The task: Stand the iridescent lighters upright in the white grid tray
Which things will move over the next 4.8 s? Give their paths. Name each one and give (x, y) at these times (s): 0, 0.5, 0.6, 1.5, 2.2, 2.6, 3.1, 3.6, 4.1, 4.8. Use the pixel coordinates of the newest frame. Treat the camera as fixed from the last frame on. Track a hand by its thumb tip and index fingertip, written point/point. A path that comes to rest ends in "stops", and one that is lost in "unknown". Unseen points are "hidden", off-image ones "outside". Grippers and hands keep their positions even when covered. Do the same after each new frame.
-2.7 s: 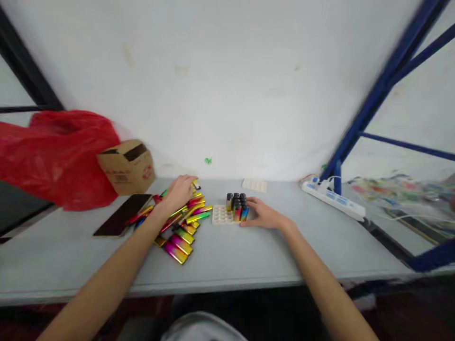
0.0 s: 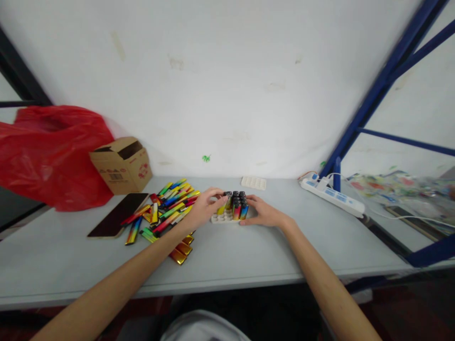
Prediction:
blue-gold iridescent lighter: hidden hidden hidden (172, 192) (201, 189) (215, 201) (211, 198) (218, 198) (229, 207) (230, 208)
left hand: (230, 198)/(229, 198) (230, 204)/(234, 201) (230, 205)/(234, 202) (181, 198)/(172, 198) (204, 179)/(205, 184) (220, 187)/(216, 205) (223, 195)/(213, 207) (227, 197)/(223, 201) (233, 208)/(236, 204) (220, 198)/(223, 192)

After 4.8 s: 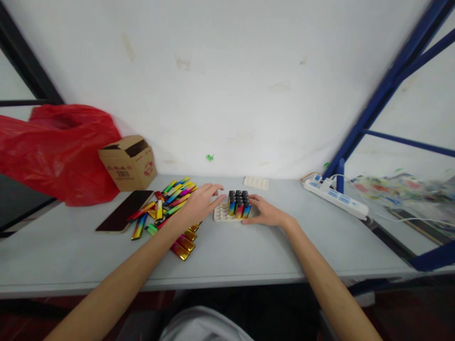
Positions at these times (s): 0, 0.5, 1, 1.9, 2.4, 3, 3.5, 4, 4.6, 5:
red-gold iridescent lighter: hidden (193, 192) (205, 191) (212, 197) (219, 199) (231, 209) stops
left hand: (223, 197)/(225, 191) (198, 195)/(195, 195) (212, 184)/(210, 185) (220, 198)/(210, 207) (231, 198)/(224, 205) (235, 211)/(239, 207) (234, 211)/(240, 205) (223, 200)/(225, 194) (191, 189)/(185, 192) (179, 189)/(179, 186)

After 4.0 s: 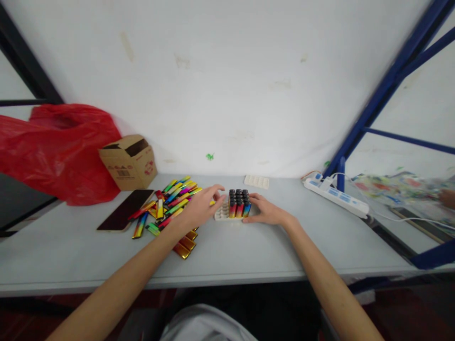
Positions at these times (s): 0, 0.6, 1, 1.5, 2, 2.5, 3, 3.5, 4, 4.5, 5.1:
gold iridescent lighter: hidden hidden (174, 187) (186, 183) (207, 192) (210, 196) (210, 195) (223, 200) stops
left hand: (224, 199)/(226, 193) (192, 188)/(185, 191) (179, 188)/(179, 185) (199, 183)/(195, 174) (215, 188)/(214, 192) (216, 188)/(212, 201) (214, 185)/(218, 192) (227, 199)/(230, 196) (228, 200)/(231, 198) (198, 187)/(199, 184) (183, 189)/(182, 191)

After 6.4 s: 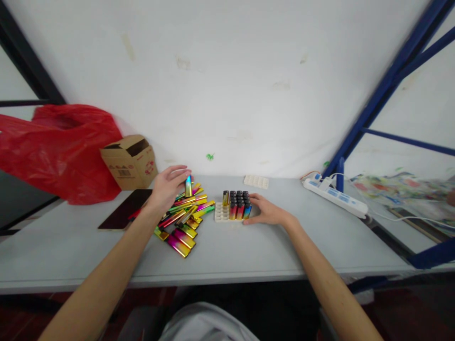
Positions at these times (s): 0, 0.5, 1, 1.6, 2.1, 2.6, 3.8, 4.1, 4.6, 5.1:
blue-gold iridescent lighter: (188, 186) (207, 200) (207, 194) (207, 193) (220, 201) (226, 201) stops
magenta-gold iridescent lighter: (193, 190) (193, 190) (193, 190) (193, 190) (193, 190) (193, 190) (195, 187) (194, 175) (210, 194) (208, 195)
left hand: (192, 173)/(188, 168) (217, 191)/(216, 190) (212, 183)/(213, 196) (210, 184)/(212, 196) (224, 196)/(228, 197) (227, 202)/(233, 199) (197, 188)/(196, 189) (196, 172)/(193, 174) (212, 184)/(218, 189) (210, 186)/(212, 194)

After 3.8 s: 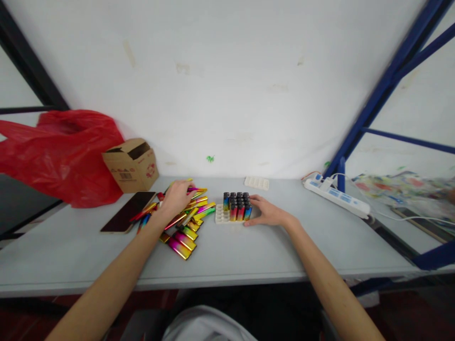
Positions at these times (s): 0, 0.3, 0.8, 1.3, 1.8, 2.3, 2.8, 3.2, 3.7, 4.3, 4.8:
magenta-gold iridescent lighter: (195, 189) (194, 178) (209, 196) (207, 197) (209, 197) (213, 197) (223, 205) stops
left hand: (197, 190)/(195, 191) (195, 174)/(192, 176) (212, 186)/(217, 191) (209, 188)/(211, 196) (211, 189)/(214, 196) (219, 194)/(219, 194) (226, 205)/(228, 200) (229, 207)/(231, 200) (228, 207)/(228, 193) (181, 185)/(180, 180) (188, 193)/(188, 191)

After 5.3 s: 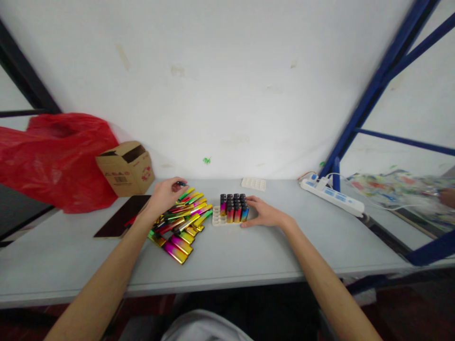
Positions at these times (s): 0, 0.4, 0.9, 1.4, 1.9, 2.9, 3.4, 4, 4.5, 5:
blue-gold iridescent lighter: (181, 184) (198, 193) (206, 200) (209, 203) (211, 206) (223, 212) stops
green-gold iridescent lighter: hidden (170, 193) (170, 193) (170, 193) (170, 193) (170, 193) (170, 193) (174, 182) (203, 199) (202, 255)
left hand: (189, 187)/(187, 186) (204, 185)/(205, 191) (217, 198)/(209, 210) unknown

